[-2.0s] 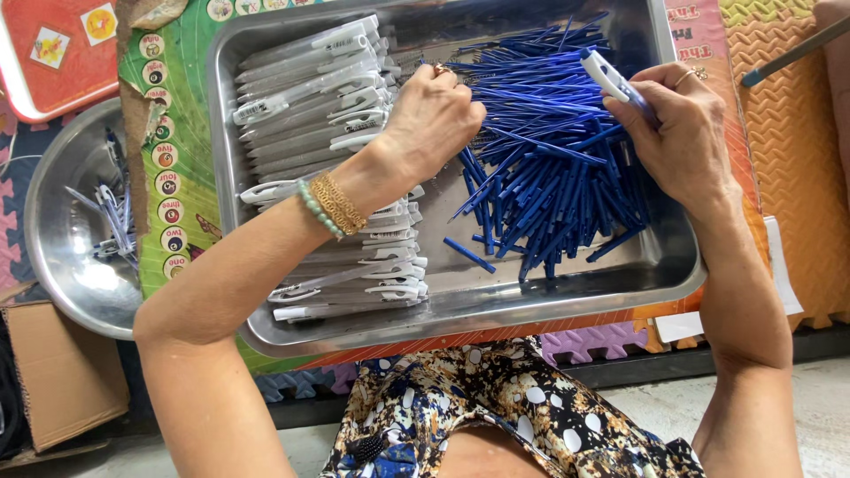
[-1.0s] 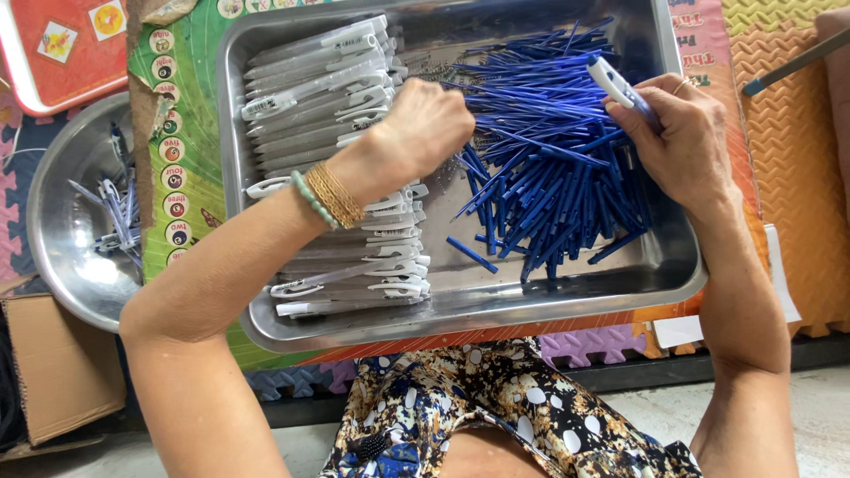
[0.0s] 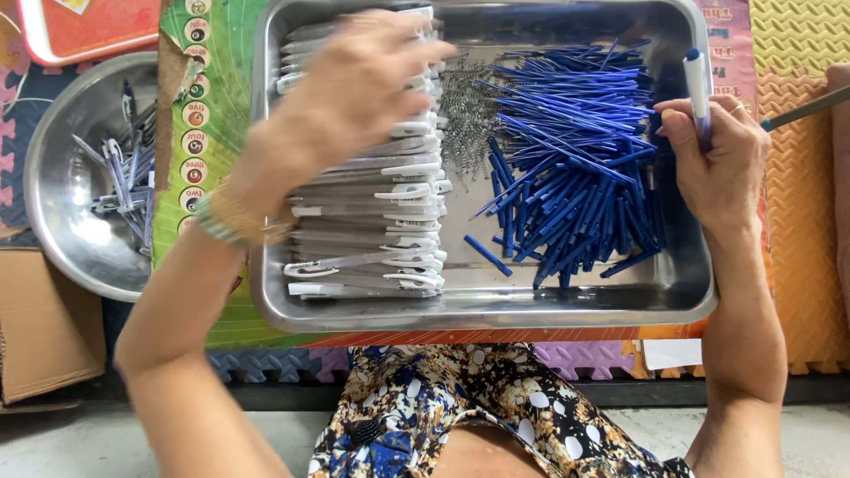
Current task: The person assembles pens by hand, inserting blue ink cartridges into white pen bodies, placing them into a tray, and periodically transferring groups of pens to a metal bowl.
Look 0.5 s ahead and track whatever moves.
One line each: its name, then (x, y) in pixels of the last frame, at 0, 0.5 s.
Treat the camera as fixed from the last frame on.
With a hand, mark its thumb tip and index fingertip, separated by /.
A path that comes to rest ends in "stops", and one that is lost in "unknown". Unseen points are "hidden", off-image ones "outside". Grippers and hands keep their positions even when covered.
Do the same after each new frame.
left hand: (427, 103)/(452, 48) (315, 84)/(294, 15)

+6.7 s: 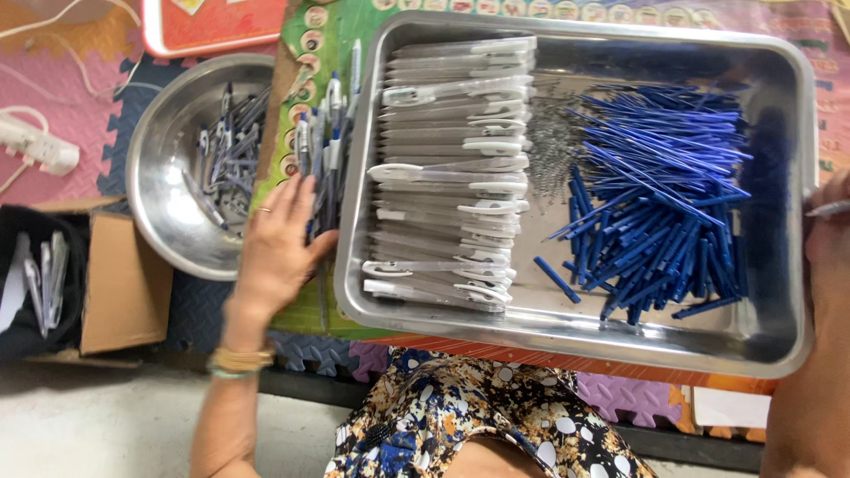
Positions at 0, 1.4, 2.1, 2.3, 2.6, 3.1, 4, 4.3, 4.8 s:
white and blue retractable pen: (831, 208) outside outside outside outside outside outside (796, 117) outside
clear pen with white clip: hidden (293, 153) (504, 180) (640, 176) (644, 188) (639, 186) (604, 202) (597, 216) (563, 241)
thin blue ink cartridge: hidden hidden hidden hidden hidden hidden hidden (573, 239) (726, 133)
left hand: (340, 232)/(312, 179) (292, 165)/(274, 146) (493, 139)/(500, 85) (636, 182)/(658, 123) (649, 193)/(677, 147) (643, 211)/(672, 159) (619, 210)/(650, 163) (608, 230)/(655, 184) (581, 247)/(641, 178)
right hand: outside/(849, 201) outside/(830, 183) (834, 123)/(812, 150) (754, 159)/(773, 153) (701, 163)/(728, 153) (684, 179)/(729, 172) (793, 182)/(740, 208) (702, 153)/(670, 152) outside

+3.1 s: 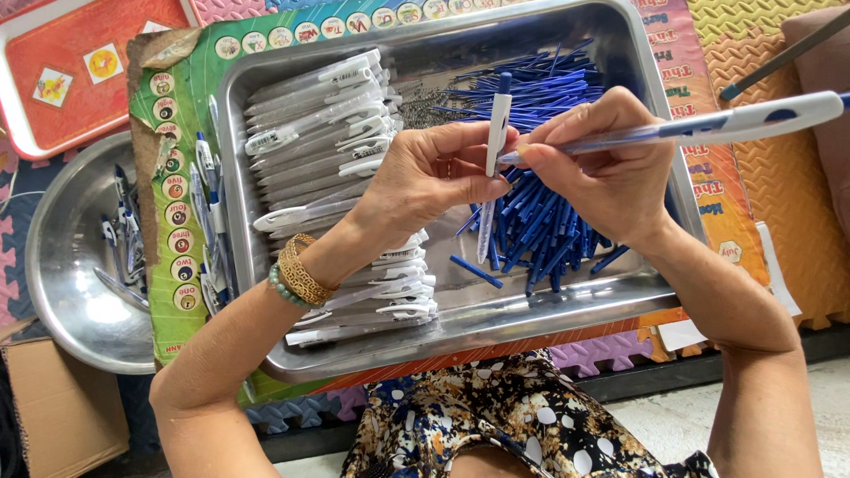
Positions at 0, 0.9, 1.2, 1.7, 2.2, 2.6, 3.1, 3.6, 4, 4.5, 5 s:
white and blue retractable pen: (677, 130) (711, 171) (596, 74) (743, 17) (635, 57) (660, 33) (597, 71) (666, 38) (670, 53) (596, 86) (622, 69)
clear pen with white clip: (493, 170) (470, 192) (469, 207) (445, 239) (434, 233) (383, 156) (315, 136) (252, 185) (347, 261) (340, 272) (340, 272)
thin blue ink cartridge: hidden hidden (457, 234) (547, 103) (546, 119) (599, 62) (559, 96) (606, 91) (616, 100) hidden hidden
left hand: (504, 192)/(516, 136) (484, 197)/(503, 143) (482, 217)/(512, 162) (461, 240)/(498, 159) (453, 238)/(493, 161) (414, 139)/(413, 141) (375, 113)/(357, 108) (281, 181)/(196, 125) (311, 271)/(290, 262) (268, 248)/(264, 214) (309, 294)/(300, 280)
right hand: (527, 153)/(561, 137) (601, 136)/(576, 168) (533, 126)/(513, 130) (709, 5)/(689, 46) (589, 76)/(562, 74) (612, 44)/(597, 61) (560, 95)/(548, 94) (622, 76)/(617, 85) (631, 86)/(629, 93) (600, 119)/(605, 99) (617, 108)/(617, 98)

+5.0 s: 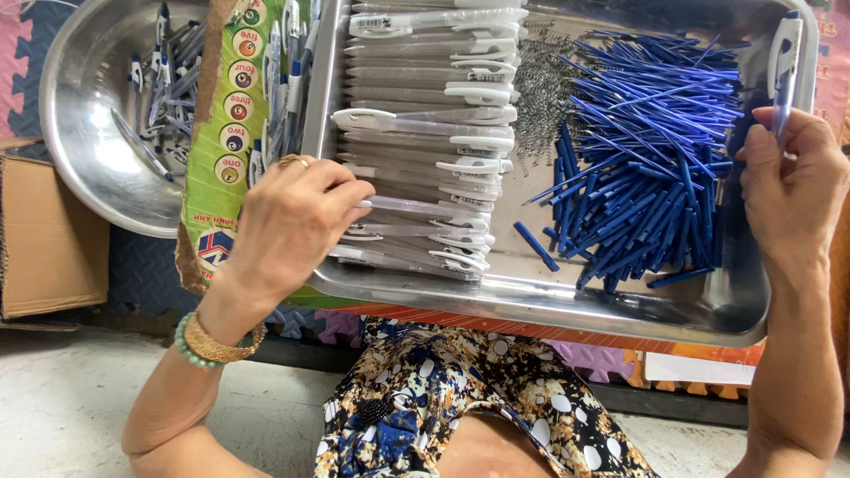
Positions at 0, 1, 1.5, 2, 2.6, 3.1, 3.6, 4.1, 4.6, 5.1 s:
white and blue retractable pen: (784, 86) (784, 82) (848, 84) outside (811, 118) (664, 121) outside (844, 150) (789, 145) (718, 233)
clear pen with white clip: hidden (271, 82) (241, 82) outside (566, 51) (587, 223) (590, 178) (593, 164) (583, 160) (559, 162)
left hand: (364, 211)/(363, 194) (265, 96)/(247, 116) (258, 79)/(232, 67) (343, 19)/outside (590, 99)/(593, 51) (572, 186)/(607, 160) (592, 192)/(629, 148) (598, 181)/(628, 139) (593, 179)/(613, 122) (573, 172)/(592, 123)
right hand: (756, 128)/(757, 117) (754, 130)/(746, 135) (817, 119)/(792, 142) outside/(820, 116) (706, 145)/(677, 147) (640, 178)/(648, 182) outside/(772, 141) (652, 153)/(689, 136) (647, 149)/(669, 134) (633, 175)/(644, 176)

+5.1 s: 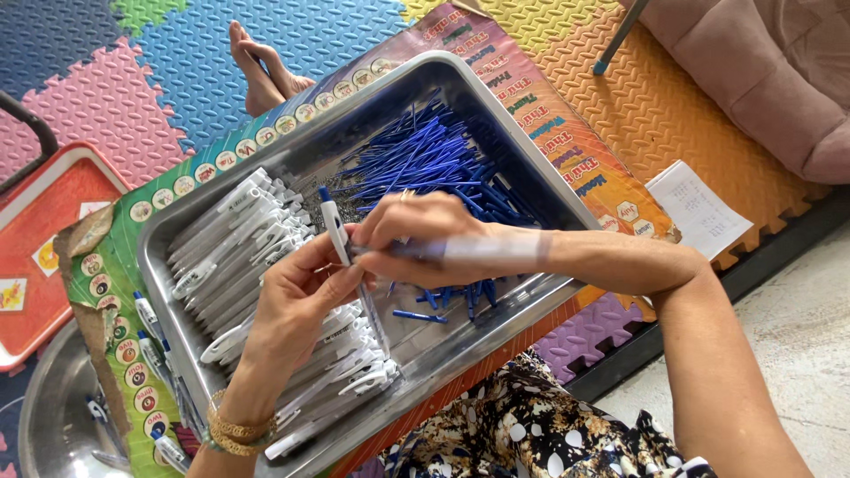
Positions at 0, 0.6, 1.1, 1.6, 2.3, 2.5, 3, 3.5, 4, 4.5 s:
white and blue retractable pen: (452, 248) (368, 185) (424, 132) (415, 178) (428, 177) (448, 156) (471, 144) (474, 148) (459, 164) (419, 254)
clear pen with white clip: (353, 268) (365, 315) (368, 352) (377, 287) (327, 269) (305, 258) (260, 258) (271, 373) (301, 366) hidden
thin blue ink cartridge: hidden hidden hidden hidden (404, 241) (403, 223) (416, 198) (419, 206) (418, 213) hidden
left hand: (364, 270)/(357, 227) (366, 321)/(385, 267) (381, 354)/(394, 270) (382, 298)/(412, 234) (322, 290)/(344, 250) (308, 281)/(321, 240) (271, 272)/(268, 240) (288, 383)/(243, 363) (277, 388)/(269, 385) (383, 324)/(366, 275)
right hand: (365, 263)/(375, 257) (369, 232)/(380, 237) (434, 166)/(445, 187) (415, 215)/(395, 231) (433, 229)/(422, 239) (448, 208)/(435, 208) (459, 183)/(456, 190) (462, 188)/(456, 192) (454, 198)/(450, 201) (425, 263)/(413, 258)

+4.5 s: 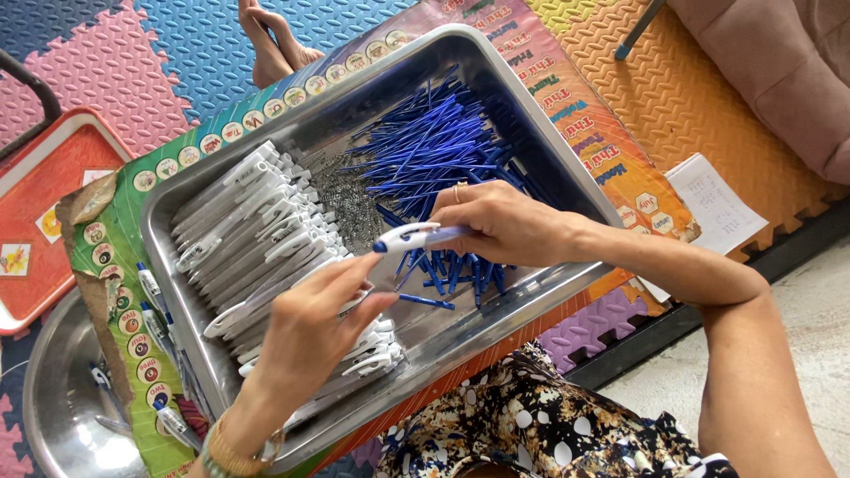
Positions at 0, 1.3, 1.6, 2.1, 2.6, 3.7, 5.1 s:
white and blue retractable pen: (432, 236) (478, 100) (484, 95) (487, 93) (484, 99) (487, 101) (493, 110)
clear pen with white clip: hidden hidden hidden hidden (191, 384) (164, 362) (388, 245)
left hand: (392, 305)/(377, 255) (315, 254)/(307, 234) (344, 257)/(340, 237) (144, 357)/(115, 324) (213, 407)/(181, 373) (160, 392)/(154, 385) (399, 272)/(411, 246)
right hand: (438, 245)/(425, 240) (474, 112)/(461, 99) (474, 112)/(465, 102) (480, 113)/(468, 103) (477, 116)/(466, 108) (476, 117)/(466, 110) (482, 124)/(438, 167)

